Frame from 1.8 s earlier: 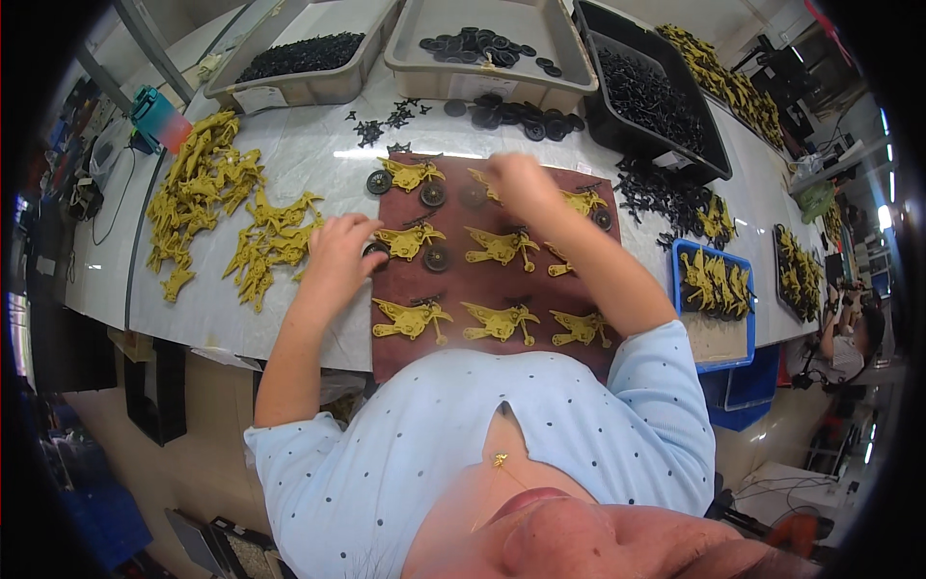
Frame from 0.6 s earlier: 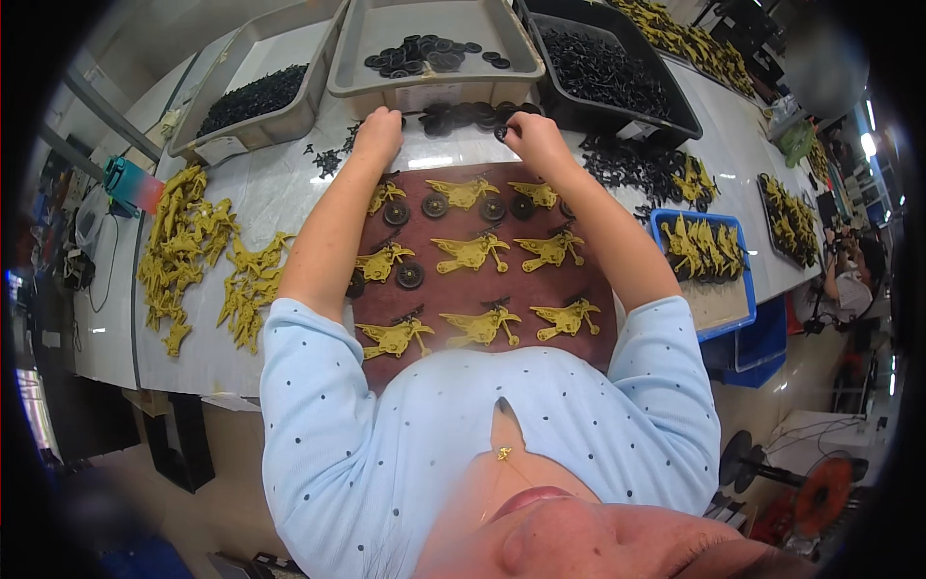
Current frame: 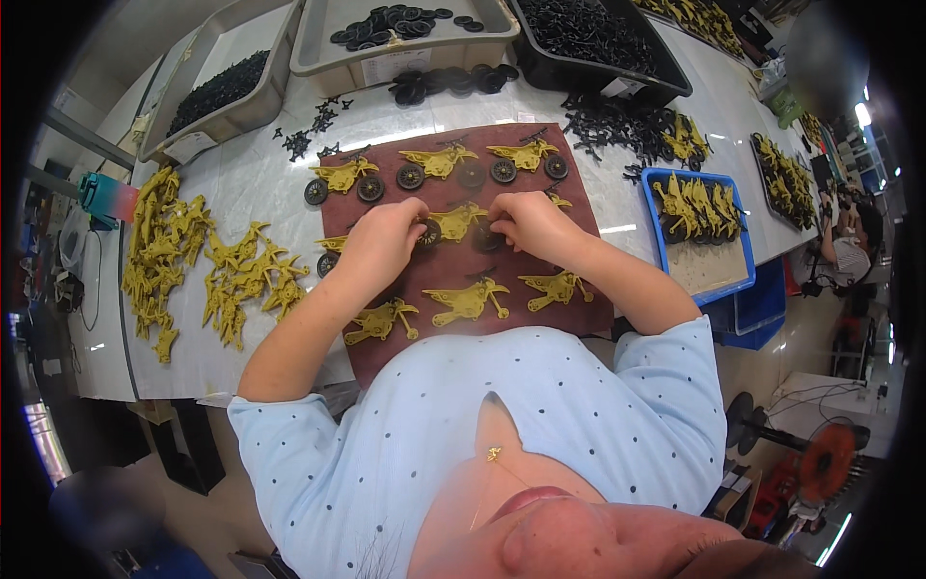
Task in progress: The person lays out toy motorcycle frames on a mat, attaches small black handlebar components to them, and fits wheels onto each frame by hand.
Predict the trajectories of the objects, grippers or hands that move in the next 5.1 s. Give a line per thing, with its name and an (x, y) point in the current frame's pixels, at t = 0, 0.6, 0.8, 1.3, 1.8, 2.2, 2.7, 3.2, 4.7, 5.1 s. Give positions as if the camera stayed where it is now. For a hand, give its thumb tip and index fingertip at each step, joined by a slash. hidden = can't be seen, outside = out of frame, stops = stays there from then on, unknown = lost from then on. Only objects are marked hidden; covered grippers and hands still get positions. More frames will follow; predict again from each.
black toy wheel: hidden hidden hidden hidden hidden (472, 113) (564, 192) (569, 227) (574, 219) (574, 219)
black toy wheel: hidden hidden hidden hidden hidden hidden hidden hidden (579, 262) (591, 300)
left hand: (420, 226)/(419, 213) (420, 256)/(420, 224) (419, 259)/(420, 221) (422, 256)/(410, 234) (410, 104)/(401, 100) (404, 101)/(396, 98) (510, 220)/(517, 209) (503, 244)/(513, 223) (521, 303)/(544, 273) (520, 326)/(544, 302)
right hand: (497, 229)/(495, 221) (494, 228)/(498, 222) (496, 227)/(495, 220) (491, 191)/(492, 182) (496, 81)/(499, 77) (467, 113)/(471, 98) (564, 207)/(555, 177) (569, 239)/(563, 214) (580, 275)/(574, 240) (587, 316)/(590, 284)

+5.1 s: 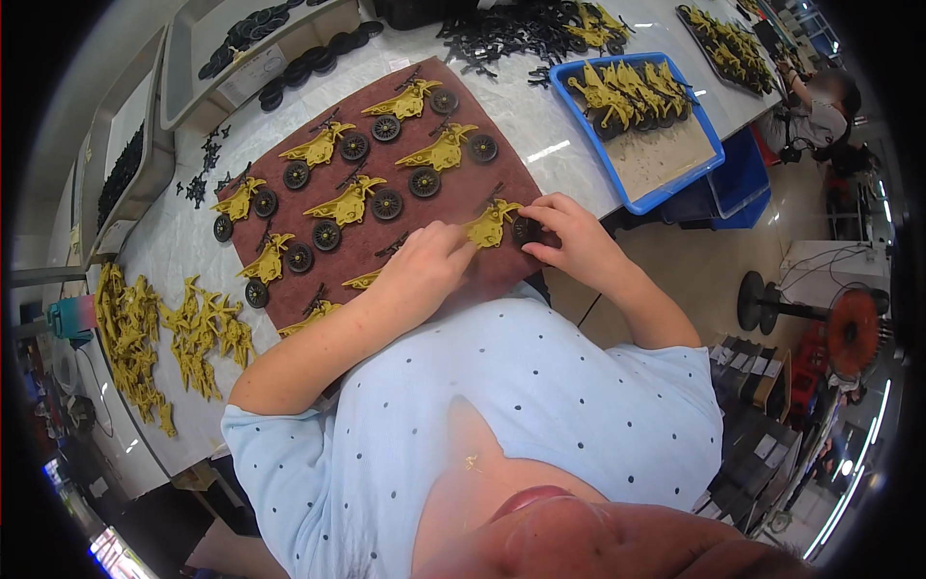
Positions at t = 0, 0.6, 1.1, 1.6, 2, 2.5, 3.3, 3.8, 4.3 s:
black toy wheel: hidden hidden hidden (285, 108) (280, 108) (292, 117) (375, 305) stops
black toy wheel: hidden hidden hidden hidden (345, 74) (449, 259) (425, 281) stops
left hand: (459, 283)/(474, 249) (403, 208)/(404, 183) (279, 109)/(269, 98) (290, 118)/(266, 95) (288, 118)/(273, 104) (301, 135)/(283, 114) (378, 328)/(363, 295) (354, 297)/(334, 272) (293, 124)/(283, 107)
right hand: (532, 247)/(523, 211) (530, 197)/(528, 172) (343, 54)/(336, 49) (339, 47)/(338, 47) (361, 60)/(357, 52) (457, 235)/(450, 225) (444, 264)/(435, 256) (370, 109)/(367, 99) (326, 134)/(321, 105)

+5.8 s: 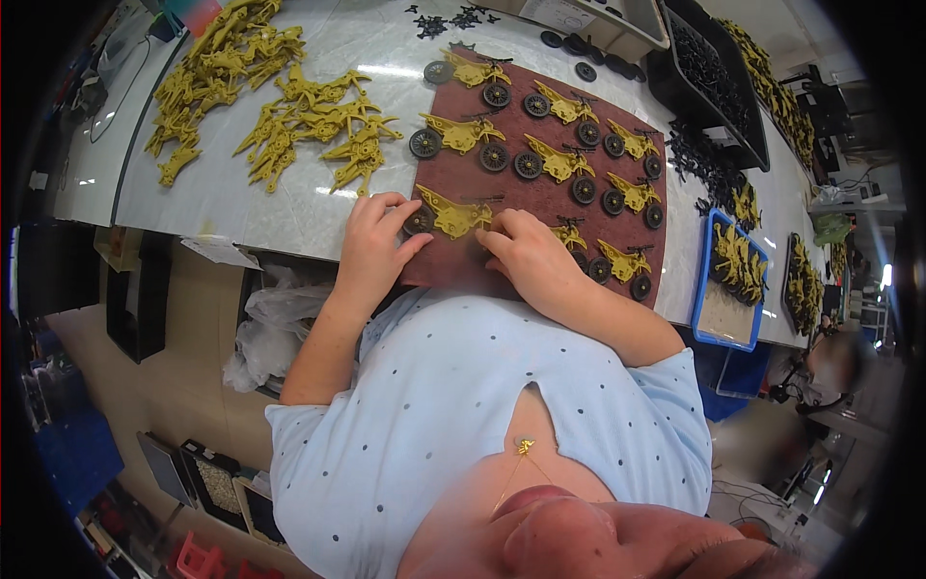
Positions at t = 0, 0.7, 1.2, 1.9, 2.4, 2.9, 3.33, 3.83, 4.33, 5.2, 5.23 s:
left hand: (424, 239)/(416, 203) (421, 201)/(398, 193) (431, 199)/(415, 199) (462, 289)/(456, 297) (462, 295)/(456, 302) (477, 302)/(472, 308) (444, 280)/(442, 279) (377, 159)/(382, 115) (409, 103)/(424, 63) (453, 99)/(446, 80) (454, 99)/(446, 80)
right hand: (497, 265)/(484, 238) (519, 219)/(509, 194) (495, 297)/(492, 295) outside/(429, 553) outside/(437, 551) outside/(489, 544) (644, 559)/(628, 498) (731, 319)/(687, 344) (692, 206)/(668, 226) (462, 30)/(464, 27) (459, 30)/(463, 27)

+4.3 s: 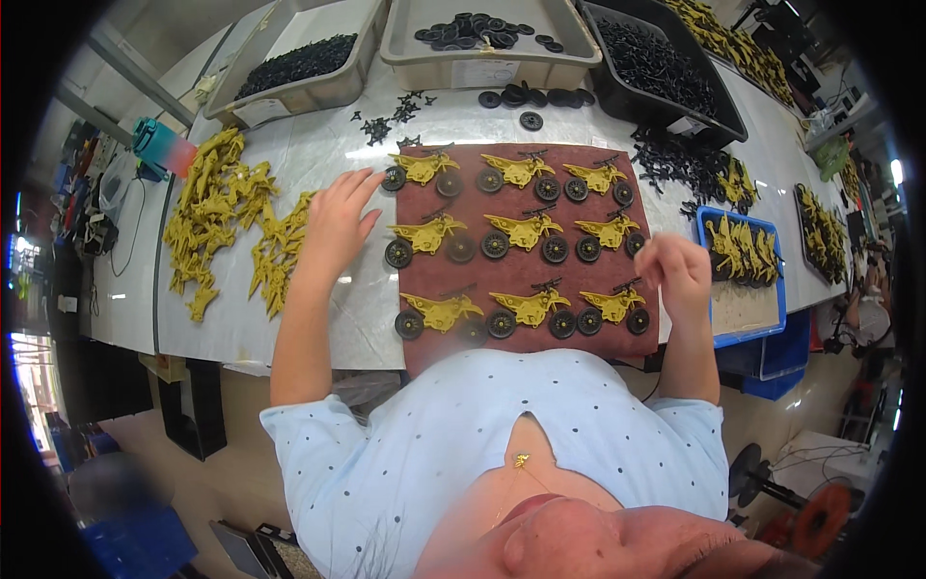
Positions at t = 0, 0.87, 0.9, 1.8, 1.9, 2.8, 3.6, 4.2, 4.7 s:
left hand: (378, 215)/(378, 174) (419, 193)/(407, 176) (420, 193)/(408, 176) (417, 175)/(408, 173) (417, 175)/(407, 172) (424, 177)/(410, 173) (423, 171)/(415, 166) (423, 179)/(411, 173) (423, 178)/(410, 174)
right hand: (660, 241)/(641, 267) (410, 115)/(412, 111) (409, 116)/(411, 111) (444, 179)/(443, 170) (447, 186)/(445, 178) (447, 186)/(455, 182) (448, 180)/(460, 186) (437, 103)/(445, 99) (440, 98)/(454, 95)

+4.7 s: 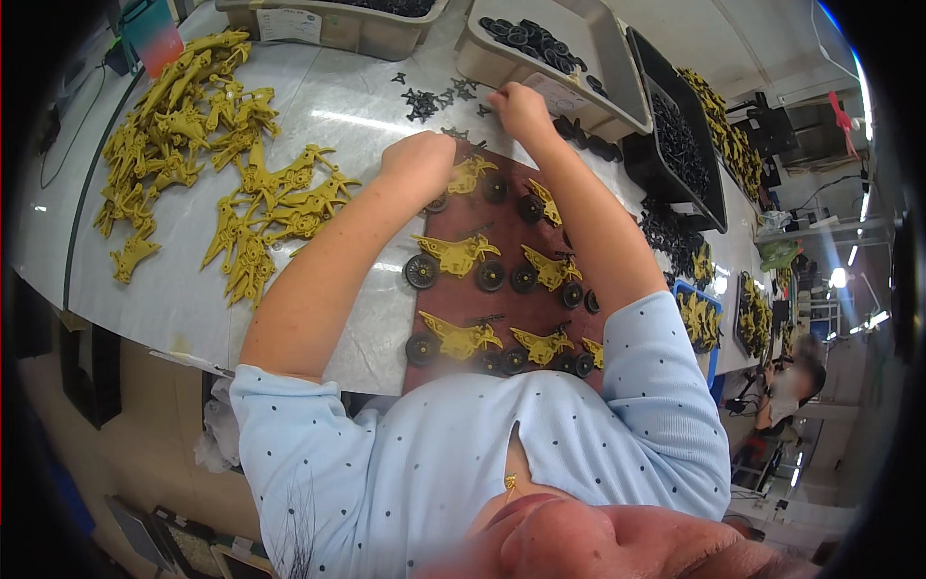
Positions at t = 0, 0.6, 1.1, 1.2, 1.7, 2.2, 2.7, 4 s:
left hand: (450, 177)/(436, 168) (446, 174)/(436, 167) (538, 185)/(541, 182) (536, 189)/(535, 188) (541, 187)/(541, 185) (553, 191)/(551, 190) (542, 193)/(540, 186) (589, 175)/(592, 154)
right hand: (485, 98)/(498, 101) (558, 190)/(559, 177) (559, 230)/(561, 225) (557, 232)/(560, 227) (567, 221)/(563, 224) (559, 228)/(557, 238) (554, 234)/(556, 241) (602, 196)/(596, 183)

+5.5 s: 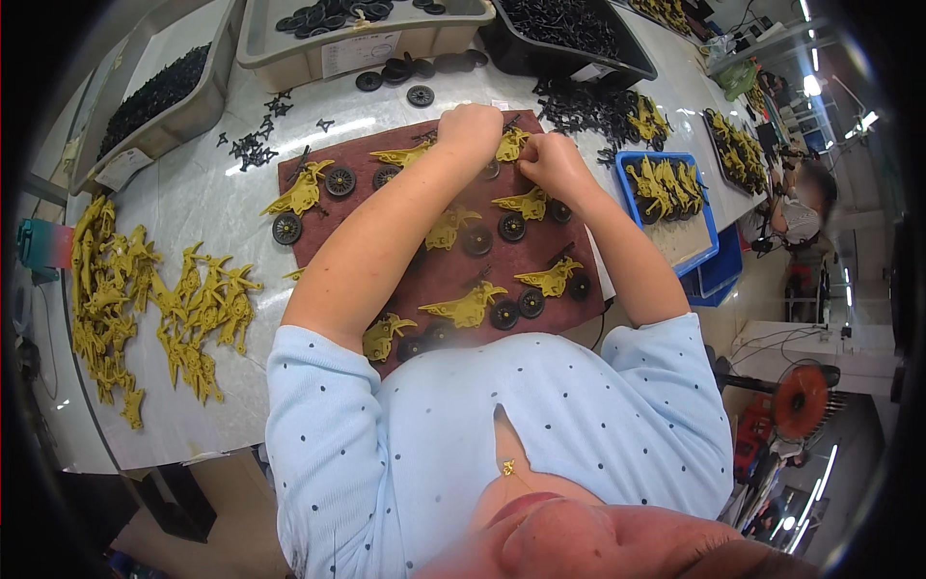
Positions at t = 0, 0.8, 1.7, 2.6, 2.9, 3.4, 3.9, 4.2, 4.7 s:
left hand: (490, 137)/(485, 133) (494, 137)/(482, 130) (315, 239)/(304, 230) (329, 259)/(315, 249) (330, 263)/(315, 250) (319, 253)/(322, 239) (331, 257)/(323, 238) (323, 243)/(327, 234) (327, 253)/(315, 244)
right hand: (527, 163)/(528, 162) (513, 163)/(521, 164) (327, 129)/(336, 121) (363, 278)/(371, 271) (360, 279)/(371, 270) (368, 270)/(386, 266) (363, 266)/(378, 254) stops

